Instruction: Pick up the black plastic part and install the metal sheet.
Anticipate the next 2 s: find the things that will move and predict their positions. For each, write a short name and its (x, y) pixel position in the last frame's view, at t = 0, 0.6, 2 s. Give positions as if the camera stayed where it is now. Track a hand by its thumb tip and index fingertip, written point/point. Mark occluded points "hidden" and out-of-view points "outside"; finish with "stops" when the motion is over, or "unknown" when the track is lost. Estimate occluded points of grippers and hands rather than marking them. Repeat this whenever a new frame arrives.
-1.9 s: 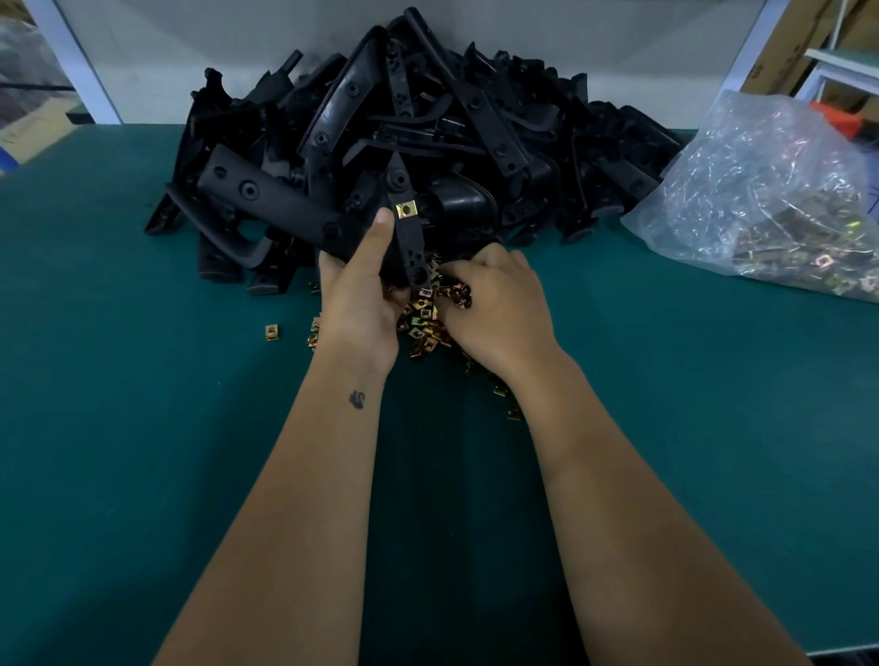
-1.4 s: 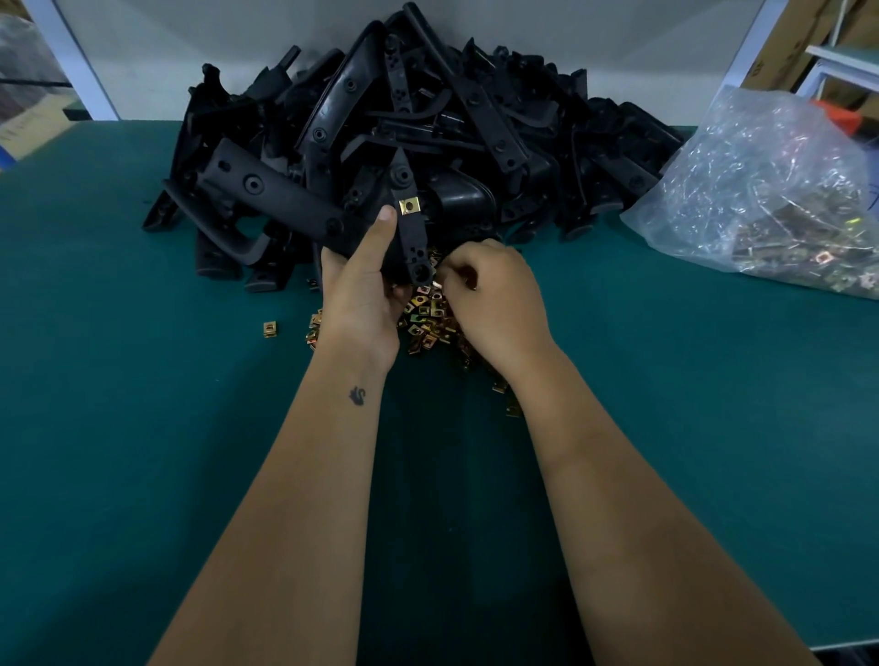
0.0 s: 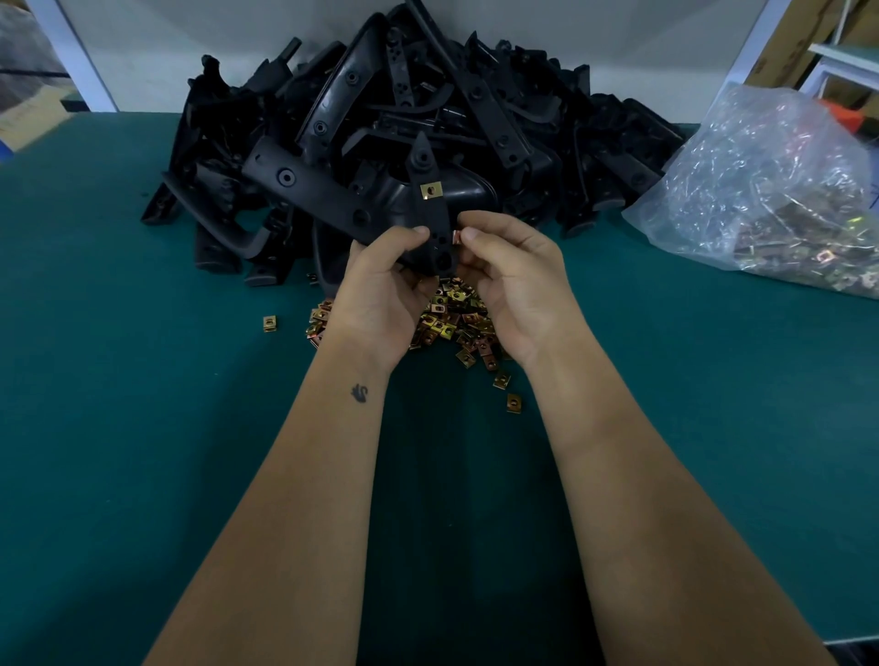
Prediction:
brass metal clip: (431, 191) (446, 191) (418, 179)
copper-colored metal clip: (457, 238) (459, 240) (441, 228)
right hand: (460, 243)/(455, 224) (453, 240)/(463, 207) (454, 224)/(449, 232)

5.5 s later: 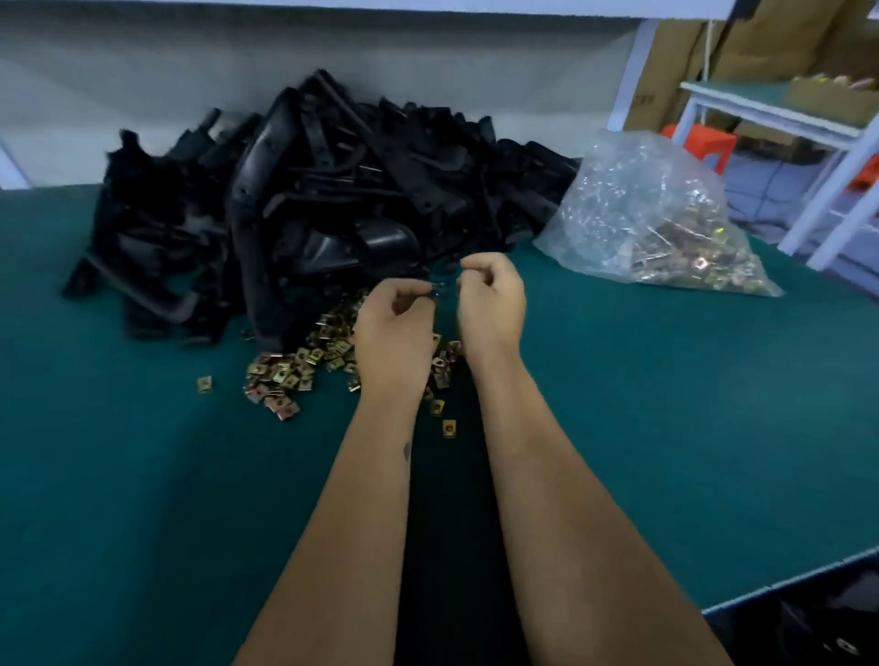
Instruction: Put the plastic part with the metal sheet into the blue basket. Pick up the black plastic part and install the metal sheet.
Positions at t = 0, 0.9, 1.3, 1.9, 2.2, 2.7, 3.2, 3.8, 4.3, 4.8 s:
black plastic bracket: (374, 244) (396, 255) (367, 259) (307, 255) (281, 270) (287, 278) (288, 271) (308, 267) (323, 265) (329, 265)
brass metal clip: hidden hidden hidden hidden hidden (394, 326) (406, 276) (404, 263) (407, 252) (410, 254)
left hand: (422, 298)/(433, 285) (390, 307)/(407, 294) (358, 251)/(406, 262) (348, 263)/(360, 241) (330, 270)/(328, 244) (356, 277)/(337, 261) (361, 275)/(338, 255) (379, 278)/(360, 256) (391, 283)/(375, 255) (394, 285)/(381, 257)
right hand: (472, 280)/(458, 263) (463, 247)/(456, 247) (398, 264)/(386, 257) (455, 278)/(437, 275) (386, 324)/(394, 312) (389, 323)/(393, 323) (407, 290)/(406, 266) (410, 270)/(397, 257) (415, 262)/(408, 250) (412, 265)/(403, 257)

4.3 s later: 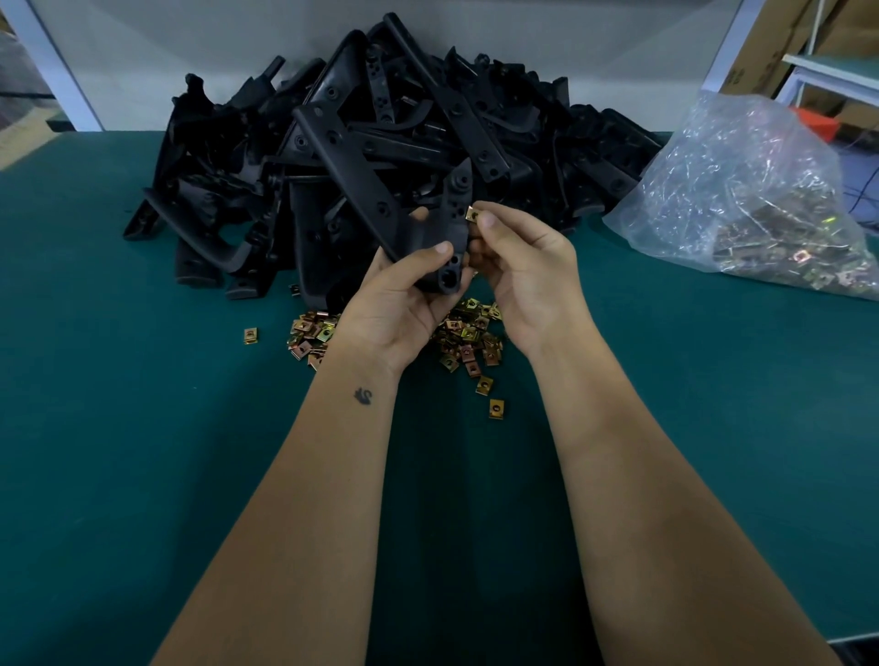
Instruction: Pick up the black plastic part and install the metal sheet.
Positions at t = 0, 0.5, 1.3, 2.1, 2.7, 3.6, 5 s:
brass metal clip: (471, 214) (474, 217) (471, 233) hidden hidden hidden (461, 214)
left hand: (451, 247)/(436, 215) (454, 249)/(442, 218) (445, 234)/(440, 223) stops
right hand: (478, 226)/(472, 212) (474, 230)/(465, 220) (464, 238)/(468, 234) (461, 235)/(468, 237) (458, 236)/(466, 240) (455, 230)/(463, 237) (448, 210)/(456, 233)

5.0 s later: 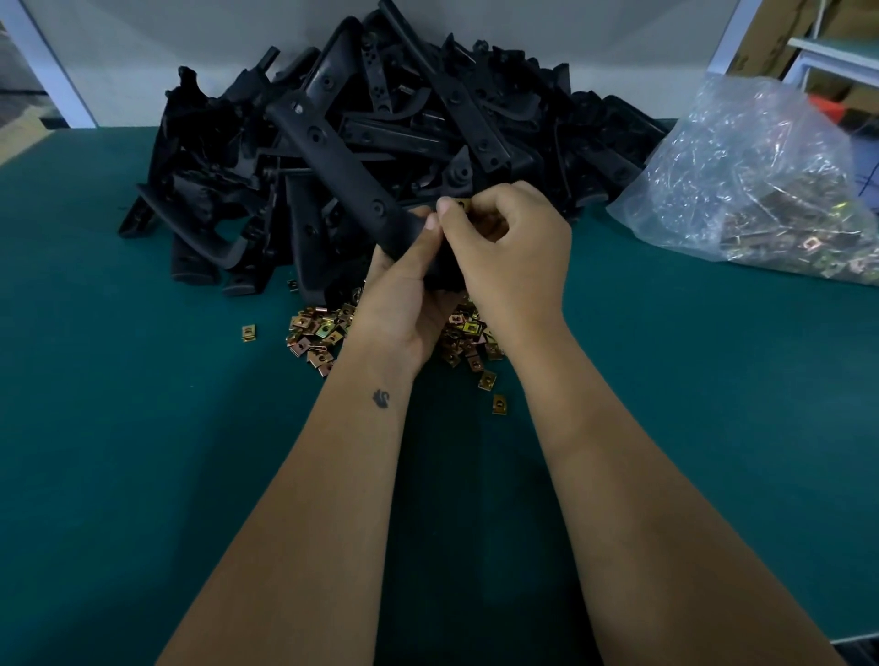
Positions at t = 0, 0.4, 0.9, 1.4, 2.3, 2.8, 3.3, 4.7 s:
black plastic bracket: (380, 213) (311, 215) (316, 219) (344, 216) (358, 208) (363, 210) (368, 213) (443, 210)
brass metal clip: (461, 205) (383, 180) (382, 184) (410, 180) (429, 179) (434, 182) (437, 179) (515, 179)
copper-colored metal clip: hidden hidden (451, 284) (475, 225) (453, 226) (454, 232) (457, 229) (535, 222)
left hand: (442, 223)/(445, 210) (376, 212)/(370, 204) (384, 219)/(370, 206) (422, 228)/(401, 203) (435, 234)/(414, 188) (429, 223)/(425, 198) (432, 223)/(432, 204) (446, 215)/(447, 208)
right hand: (447, 201)/(456, 224) (487, 275)/(496, 286) (446, 285)/(445, 272) (482, 229)/(476, 214) (457, 231)/(451, 213) (451, 233)/(443, 217) (450, 235)/(461, 199) (518, 222)/(565, 176)

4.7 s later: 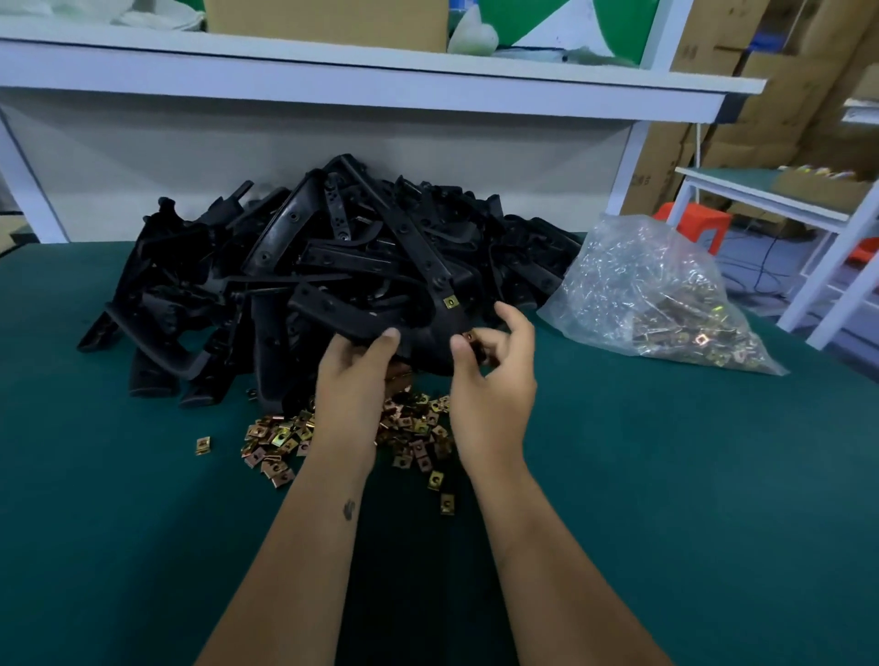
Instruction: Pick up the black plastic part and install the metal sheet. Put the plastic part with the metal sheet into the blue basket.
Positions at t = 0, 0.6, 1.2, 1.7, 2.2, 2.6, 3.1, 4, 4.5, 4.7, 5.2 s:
black plastic bracket: (391, 327) (804, 451) hidden hidden hidden hidden hidden hidden hidden hidden hidden
black plastic bracket: hidden hidden hidden hidden (493, 279) (485, 289) (486, 293) (394, 272) (421, 355) (319, 318) (293, 332)
brass metal clip: (450, 301) outside hidden hidden hidden hidden hidden hidden hidden hidden hidden
copper-colored metal clip: (470, 335) outside hidden hidden hidden hidden hidden hidden hidden hidden hidden
left hand: (394, 330)/(395, 324) (776, 444)/(780, 445) outside (443, 353)/(470, 346) (379, 372)/(405, 366) (378, 377)/(406, 369) (382, 378)/(408, 371) (255, 315)/(267, 297) (410, 371)/(417, 341) (329, 341)/(330, 329) (331, 348)/(314, 335)
right hand: (456, 336)/(491, 299) (813, 467)/(833, 471) unknown

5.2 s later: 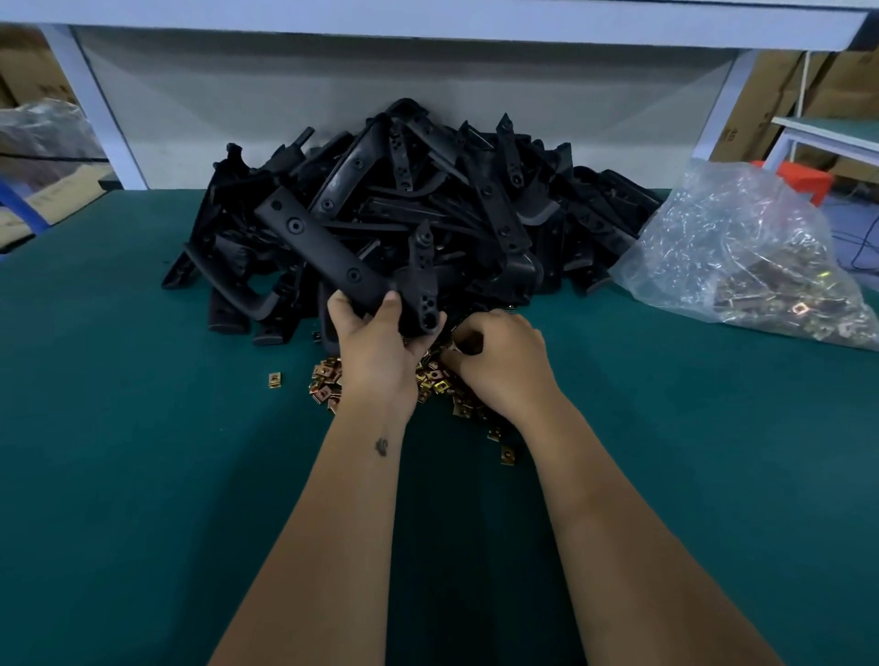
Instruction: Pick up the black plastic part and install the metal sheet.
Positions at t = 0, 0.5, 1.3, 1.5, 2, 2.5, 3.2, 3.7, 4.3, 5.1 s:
black plastic bracket: (357, 277) (380, 283) (364, 284) (364, 282) (375, 282) (403, 285) (404, 284) (392, 284) stops
copper-colored metal clip: (446, 350) (482, 288) (458, 299) (459, 309) (482, 284) (481, 282) (485, 284) (477, 287) stops
left hand: (395, 295)/(379, 280) (437, 284)/(410, 280) (457, 308)/(396, 288) (449, 304)/(395, 283) (444, 276)/(400, 288) (436, 284)/(433, 290) (458, 291)/(437, 283) (447, 300)/(429, 282) stops
right hand: (440, 347)/(450, 339) (487, 295)/(478, 275) (462, 309)/(450, 294) (462, 312)/(448, 296) (488, 292)/(485, 279) (485, 292)/(480, 278) (483, 291)/(480, 286) (467, 300)/(465, 299) (469, 294)/(461, 287) (473, 290)/(461, 289)

